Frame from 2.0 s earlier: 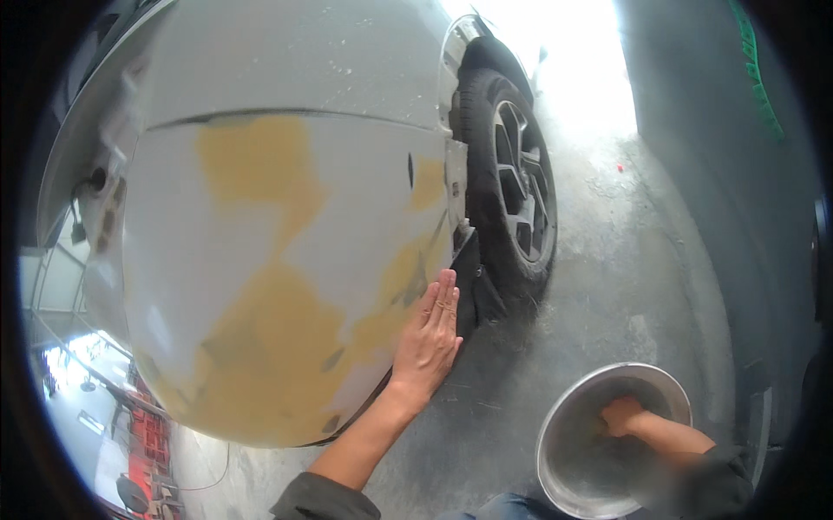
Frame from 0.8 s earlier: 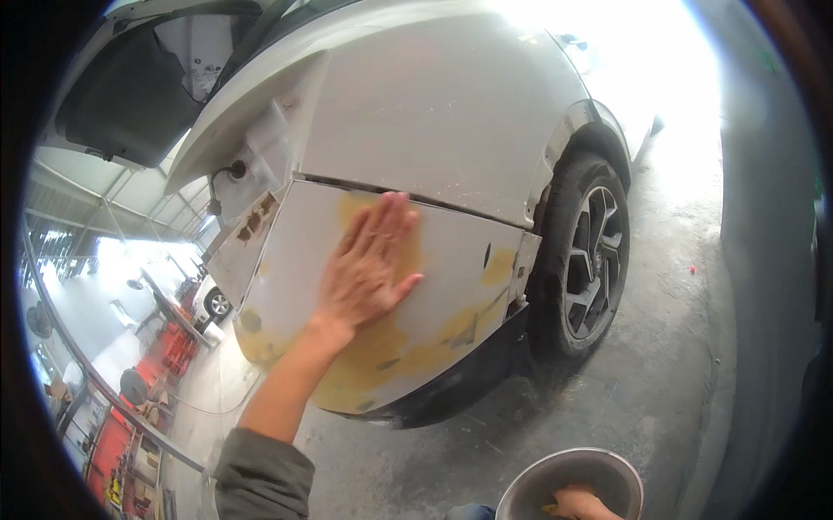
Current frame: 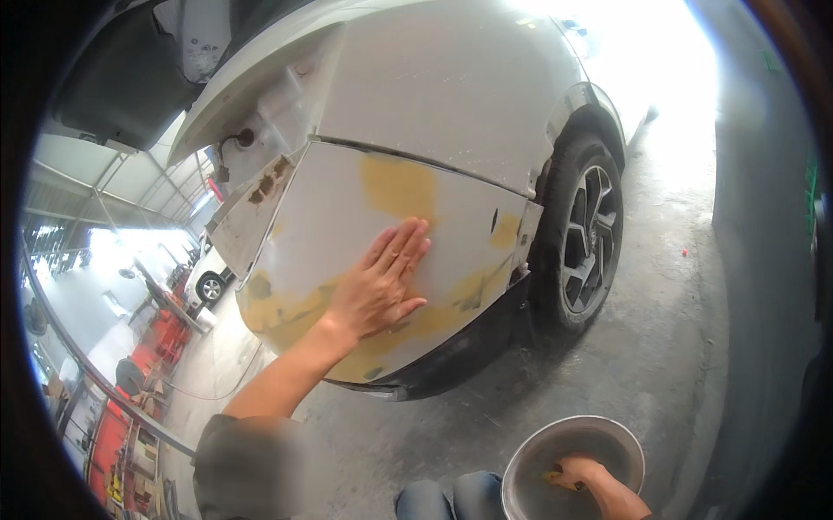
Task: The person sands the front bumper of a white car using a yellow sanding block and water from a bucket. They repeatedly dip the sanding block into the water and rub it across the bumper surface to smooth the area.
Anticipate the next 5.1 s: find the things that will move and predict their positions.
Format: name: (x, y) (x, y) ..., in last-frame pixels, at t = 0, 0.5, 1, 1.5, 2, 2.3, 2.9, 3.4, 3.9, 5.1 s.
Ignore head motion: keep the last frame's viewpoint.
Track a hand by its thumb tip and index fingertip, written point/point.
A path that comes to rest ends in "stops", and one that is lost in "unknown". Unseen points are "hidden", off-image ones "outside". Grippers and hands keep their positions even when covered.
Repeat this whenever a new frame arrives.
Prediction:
yellow and grey sanding block: (560, 478) (560, 473) (532, 355) (456, 235) (501, 244) (509, 240) (507, 287) (366, 188) (396, 236) (282, 307)
left hand: (429, 299)/(431, 236) (419, 303)/(428, 245) (307, 313)/(255, 263) stops
right hand: (549, 484)/(556, 471) (550, 481)/(555, 464) (531, 373)/(531, 325) (441, 251)/(449, 212) (481, 253)/(510, 224) (494, 246)/(521, 215) (496, 291)/(515, 263) (388, 226)/(344, 202) (412, 267)/(370, 246) (299, 335)/(268, 324)

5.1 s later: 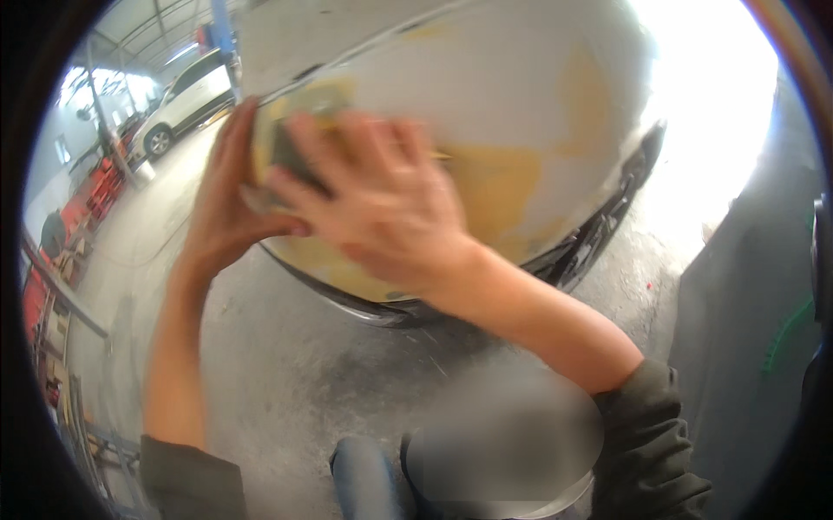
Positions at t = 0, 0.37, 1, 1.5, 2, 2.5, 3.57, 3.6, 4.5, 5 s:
yellow and grey sanding block: (319, 156) (549, 176) (503, 85) (549, 204) (550, 220) (428, 202) (504, 224) (504, 222) (508, 223) (509, 321)
left hand: (302, 226)/(253, 97) (305, 238)/(256, 91) (279, 241)/(223, 106) (294, 237)/(242, 102) (287, 241)/(233, 104) (265, 243)/(211, 109) (284, 230)/(234, 94) (284, 230)/(234, 94) (283, 228)/(236, 104) (286, 221)/(245, 116)
right hand: (326, 208)/(284, 175) (509, 206)/(509, 165) (465, 134)/(497, 88) (522, 215)/(541, 186) (533, 245)/(535, 224) (404, 256)/(390, 233) (491, 221)/(515, 195) (482, 241)/(498, 218) (478, 238)/(495, 215) (488, 343)/(502, 316)

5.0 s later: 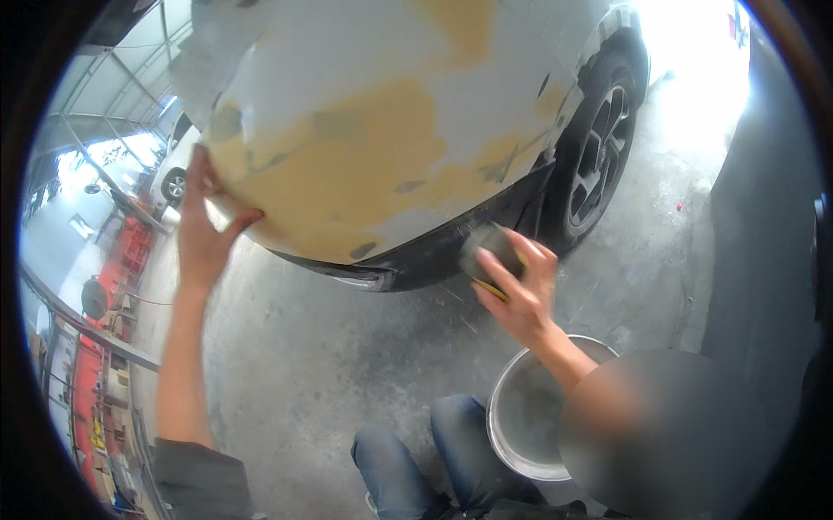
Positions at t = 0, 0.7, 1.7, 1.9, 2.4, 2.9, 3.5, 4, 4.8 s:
yellow and grey sanding block: (493, 260) (571, 402) (559, 400) (564, 392) (480, 204) (361, 177) (256, 201) (245, 184) (241, 176)
left hand: (256, 216)/(198, 148) (411, 230)/(425, 175) (425, 117)/(439, 46) (424, 165)/(433, 99) (390, 287)/(383, 243) (383, 347)/(367, 328) (412, 358)/(407, 348) (398, 376)/(396, 368) (380, 381)/(380, 372)
right hand: (480, 288)/(479, 255) (560, 412)/(559, 398) (548, 407)/(549, 385) (550, 409)/(549, 394) (493, 244)/(456, 187) (388, 191)/(346, 199) (275, 225)/(247, 228) (249, 227)/(242, 219) (268, 193)/(234, 196)

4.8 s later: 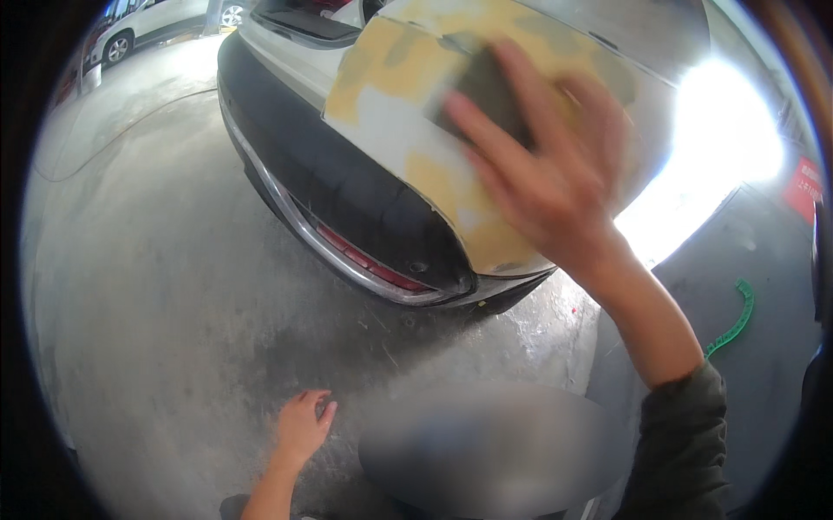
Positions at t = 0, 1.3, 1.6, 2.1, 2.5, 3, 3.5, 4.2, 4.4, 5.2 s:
yellow and grey sanding block: (501, 104) (554, 218) (507, 183) (518, 206) (460, 169) (444, 133) (586, 195) (499, 157) (567, 228) (539, 250)
left hand: (331, 408)/(326, 396) (338, 410)/(333, 398) (331, 406)/(325, 396) (335, 403)/(329, 393) (331, 403)/(324, 393) (322, 392)/(315, 382) (358, 6)/(337, 7) (319, 30)/(339, 37) (357, 14)/(380, 24) (321, 8)/(333, 5)
right hand: (491, 149)/(466, 109) (534, 232)/(517, 212) (498, 208)/(478, 187) (502, 225)/(494, 206) (424, 205)/(402, 181) (402, 164)/(407, 127) (559, 214)/(573, 195) (488, 193)/(494, 155) (544, 225)/(554, 209) (515, 258)/(515, 259)

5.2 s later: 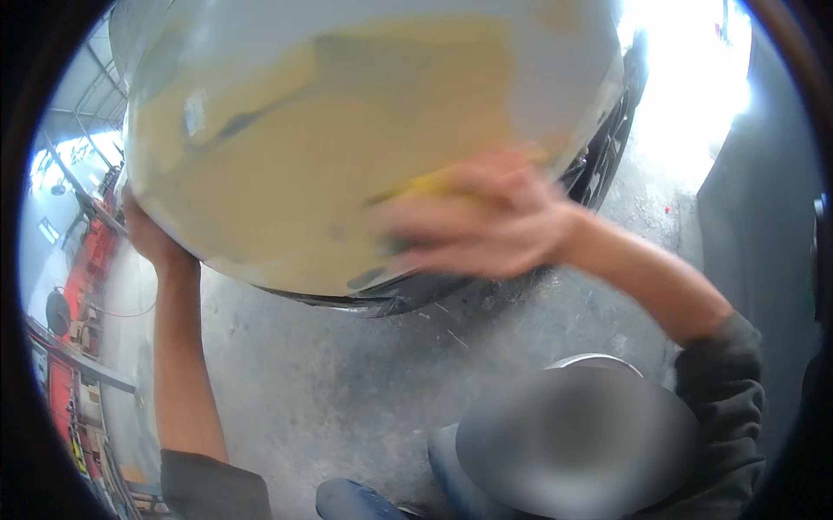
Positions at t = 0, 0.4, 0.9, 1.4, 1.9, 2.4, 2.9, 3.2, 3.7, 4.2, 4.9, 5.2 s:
yellow and grey sanding block: (442, 208) (583, 225) (559, 411) (566, 415) (564, 411) (574, 407) (563, 407) stops
bunch of sandpaper sheets: hidden hidden hidden hidden hidden hidden hidden (556, 444) (600, 436) (578, 434) (546, 450) (575, 439)
left hand: (138, 187)/(149, 165) (149, 177)/(132, 147) (435, 217)/(456, 142) (469, 156)/(479, 65) (501, 396)/(543, 368) (560, 424)/(578, 384) (555, 422)/(563, 384) (555, 420)/(563, 382) (558, 421)/(563, 382) (567, 419)/(562, 380) stops
right hand: (412, 237)/(387, 248) (580, 258)/(571, 235) (545, 418)/(549, 395) (563, 397)/(561, 398) (580, 382)/(551, 390) (574, 378)/(577, 371) (558, 411)/(563, 401) (548, 418)/(551, 411) (585, 403)/(575, 411) (584, 401)/(581, 387) (537, 423)/(541, 409) (550, 426)/(553, 417)

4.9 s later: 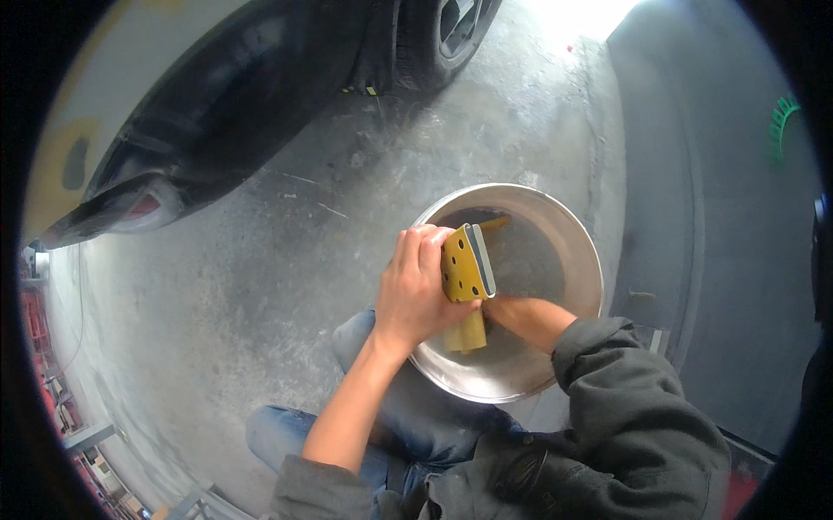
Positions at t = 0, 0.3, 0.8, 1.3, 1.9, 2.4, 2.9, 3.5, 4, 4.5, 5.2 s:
yellow and grey sanding block: (465, 264) (465, 261) (465, 260) (461, 258) (456, 275) (460, 273) (486, 323) (448, 308) (486, 262) (503, 255) (463, 212)
bunch of sandpaper sheets: (467, 325) (498, 308) (516, 299) (609, 312) (606, 314) (606, 314) (638, 332) (617, 341) stops
round perforated yellow sanding disc: hidden hidden hidden hidden (477, 263) (469, 247) (516, 266) (467, 236) (468, 215) (496, 215) (480, 257)
left hand: (472, 289)/(453, 231) (473, 285)/(452, 228) (471, 287)/(452, 231) (450, 281)/(454, 229) (455, 262)/(451, 226) (454, 285)/(454, 262) (495, 269)/(470, 280) (439, 235)/(427, 243) (452, 214)/(436, 222) (513, 247)/(480, 170) (472, 215)/(436, 166)
right hand: (454, 289)/(455, 272) (469, 291)/(471, 279) (479, 277)/(478, 282) (529, 222)/(529, 255) (557, 236)/(537, 250) (552, 237)/(535, 254) (548, 242)/(527, 251) (527, 226)/(532, 228) (479, 282)/(488, 200) (507, 220)/(474, 188) (464, 234)/(467, 152)

